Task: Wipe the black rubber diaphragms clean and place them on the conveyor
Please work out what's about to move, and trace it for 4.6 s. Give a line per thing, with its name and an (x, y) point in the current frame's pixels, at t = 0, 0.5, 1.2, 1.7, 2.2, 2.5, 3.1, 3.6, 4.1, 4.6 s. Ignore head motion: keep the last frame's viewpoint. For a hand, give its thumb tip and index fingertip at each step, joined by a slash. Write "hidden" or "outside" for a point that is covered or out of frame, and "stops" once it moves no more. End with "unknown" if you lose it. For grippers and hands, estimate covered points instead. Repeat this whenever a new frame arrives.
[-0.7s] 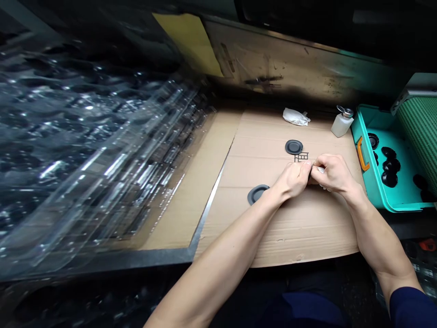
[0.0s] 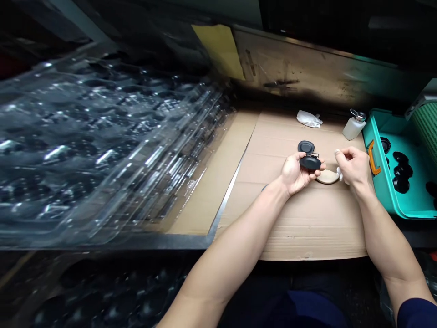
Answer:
black rubber diaphragm: (310, 163) (306, 161) (301, 145) (303, 148) (317, 145) (305, 151) (285, 133) (277, 133) stops
black rubber diaphragm: (306, 147) (306, 147) (306, 147) (306, 147) (304, 150) (301, 155) hidden hidden hidden hidden
black rubber diaphragm: hidden hidden hidden outside hidden hidden hidden hidden hidden (304, 154)
cream half-round sponge pad: (327, 177) (327, 177) (327, 177) (327, 177) (327, 177) (327, 177) (327, 177) (324, 172) (321, 166) (317, 161)
left hand: (306, 155)/(322, 160) (303, 153)/(318, 156) (304, 148)/(298, 141) (305, 151)/(301, 143) (316, 138)/(318, 139) (297, 127)/(316, 146) (286, 143)/(283, 129) outside (337, 134)/(328, 128) (310, 151)/(313, 150)

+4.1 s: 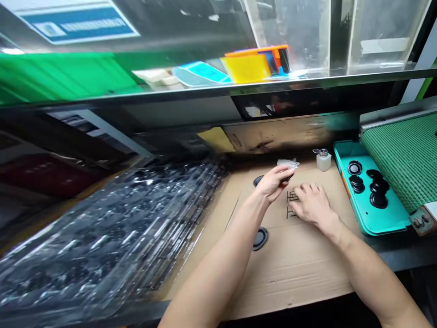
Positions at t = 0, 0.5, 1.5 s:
cream half-round sponge pad: (292, 200) (287, 196) (282, 189)
left hand: (298, 169)/(290, 167) (283, 189)/(285, 187) (276, 188)/(287, 181)
right hand: (294, 201)/(297, 191) (284, 203)/(284, 190) (280, 198)/(282, 188)

